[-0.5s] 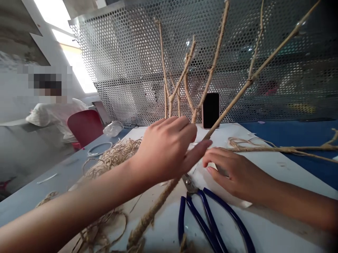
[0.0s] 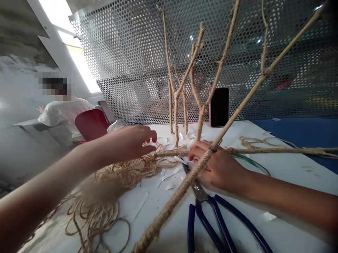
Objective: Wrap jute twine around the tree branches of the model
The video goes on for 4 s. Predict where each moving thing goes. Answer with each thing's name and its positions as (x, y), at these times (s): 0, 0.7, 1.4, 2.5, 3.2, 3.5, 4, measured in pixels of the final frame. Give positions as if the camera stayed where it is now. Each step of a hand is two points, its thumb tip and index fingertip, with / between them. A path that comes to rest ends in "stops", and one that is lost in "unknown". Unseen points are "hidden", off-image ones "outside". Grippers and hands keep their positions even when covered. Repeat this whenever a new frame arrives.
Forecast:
blue-handled scissors: (210, 216) (210, 216) (210, 216) (210, 216) (216, 210) (218, 206) (222, 202)
thin white tape roll with green core: (247, 164) (245, 168) (239, 174) (251, 168) (247, 170) stops
left hand: (158, 145)/(157, 142) (190, 146)/(189, 154) (175, 142)/(173, 151) (191, 152)/(193, 159) (181, 161)/(177, 168) (177, 161)/(174, 166) (172, 158)/(180, 163)
right hand: (195, 162)/(193, 164) (193, 157)/(182, 141) (198, 150)/(193, 154) (201, 154)/(194, 144) unknown

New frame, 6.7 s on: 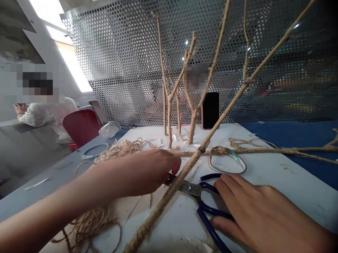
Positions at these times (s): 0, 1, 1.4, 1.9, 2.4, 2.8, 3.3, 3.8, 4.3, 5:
long forked branch partly wrapped in twine: (201, 150) (201, 150) (201, 150) (203, 146) (201, 147) (201, 149) (201, 149) (201, 148) (198, 146) (194, 140)
left hand: (163, 173)/(174, 179) (165, 158)/(172, 163) (190, 146)/(187, 145) (206, 148)/(210, 144) (203, 148)/(204, 141) (204, 149)/(201, 152) (205, 149)/(200, 156) (205, 153)/(198, 161) (199, 151)/(189, 160) (193, 145)/(185, 152)
right hand: (215, 209)/(219, 191) (216, 205)/(221, 202) (217, 174)/(221, 191) (210, 155)/(213, 164) (204, 153)/(208, 161) (205, 153)/(201, 159) (203, 153)/(201, 168) (204, 152)/(218, 172) (205, 150)/(210, 167) (209, 167)/(198, 164)

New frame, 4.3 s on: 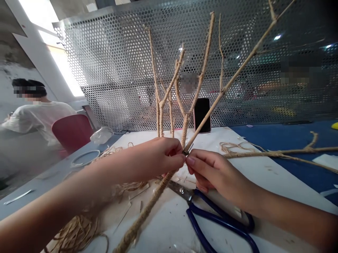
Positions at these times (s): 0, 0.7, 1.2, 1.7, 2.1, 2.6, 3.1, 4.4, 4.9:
long forked branch partly wrapped in twine: (185, 152) (182, 146) (179, 143) (179, 132) (185, 136) (194, 144) (195, 149) (198, 165) (202, 184)
strand of jute twine: hidden (189, 160) (191, 169) (195, 155) (206, 174) (208, 174) (207, 176) hidden hidden
left hand: (184, 157)/(175, 167) (178, 152)/(171, 159) (174, 148)/(166, 155) (180, 139)/(177, 146) (188, 139)/(182, 144) (193, 150)/(189, 151) (191, 154)/(192, 153) (199, 172)/(200, 201) (196, 196)/(197, 216)
right hand: (188, 156)/(193, 172) (191, 173)/(183, 170) (196, 185)/(177, 158) (195, 164)/(179, 149) (198, 138)/(189, 163) (194, 146)/(192, 156) (195, 148)/(200, 163) (202, 166)/(205, 191) (208, 179)/(209, 206)

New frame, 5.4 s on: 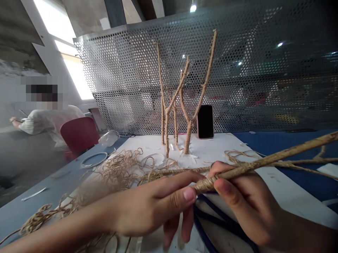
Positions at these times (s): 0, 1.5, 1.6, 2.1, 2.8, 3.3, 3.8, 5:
long forked branch partly wrapped in twine: (212, 183) (206, 154) (205, 154) (205, 155) (202, 154) (206, 160) (207, 157) (207, 153)
strand of jute twine: hidden (214, 180) (213, 180) (212, 181) (213, 180) (215, 182) (216, 183) (220, 187)
left hand: (200, 191)/(212, 200) (196, 171)/(193, 176) (195, 172)/(193, 175) (191, 169)/(190, 178) (189, 169)/(187, 173) (197, 174)/(197, 181) (199, 172)/(201, 184) (194, 168)/(194, 175)
right hand: (215, 181)/(219, 204) (205, 163)/(204, 174) (205, 163)/(204, 174) (203, 164)/(199, 173) (201, 157)/(196, 168) (205, 159)/(210, 175) (210, 154)/(211, 171) (209, 156)/(212, 172)

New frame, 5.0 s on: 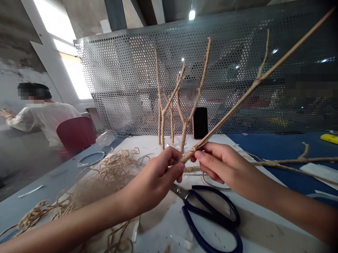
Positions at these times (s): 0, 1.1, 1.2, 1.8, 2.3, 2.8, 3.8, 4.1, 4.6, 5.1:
long forked branch partly wrapped in twine: (194, 150) (193, 153) (194, 152) (193, 154) (194, 153) (192, 152) (192, 153) (191, 156) (192, 158) (188, 150)
strand of jute twine: (203, 178) (202, 178) (202, 178) (201, 179) (202, 179) (203, 180) (203, 181) (201, 181) (196, 181) (191, 181)
left hand: (183, 163)/(183, 169) (182, 163)/(179, 177) (182, 162)/(180, 176) (184, 165)/(178, 177) (186, 166)/(187, 176) (181, 165)/(183, 170) (181, 164)/(178, 174) (182, 166)/(182, 174) (184, 170)/(186, 183) (178, 160)/(176, 168)
right hand: (195, 152)/(197, 166) (194, 147)/(197, 168) (194, 147)/(197, 168) (194, 153)/(198, 171) (194, 155)/(200, 171) (195, 152)/(195, 168) (192, 156)/(200, 174) (191, 158)/(197, 176) (193, 158)/(197, 178) (191, 158)/(190, 172)

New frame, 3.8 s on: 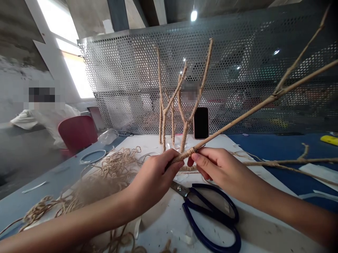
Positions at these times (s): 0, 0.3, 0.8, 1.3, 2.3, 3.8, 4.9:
long forked branch partly wrapped in twine: (192, 151) (192, 154) (193, 155) (188, 148) (191, 153) (197, 163) (193, 159)
strand of jute twine: (203, 178) (201, 177) (197, 177) (192, 178) (192, 176) hidden hidden
left hand: (182, 162)/(179, 171) (183, 164)/(183, 171) (185, 167)/(186, 179) (179, 158)/(177, 165) (180, 162)/(181, 166) (183, 175)/(183, 178) (179, 167)/(181, 172)
right hand: (193, 154)/(200, 171) (192, 155)/(198, 173) (194, 155)/(197, 174) (192, 155)/(191, 169) (192, 162)/(198, 178) (194, 166)/(207, 183) (192, 163)/(195, 175)

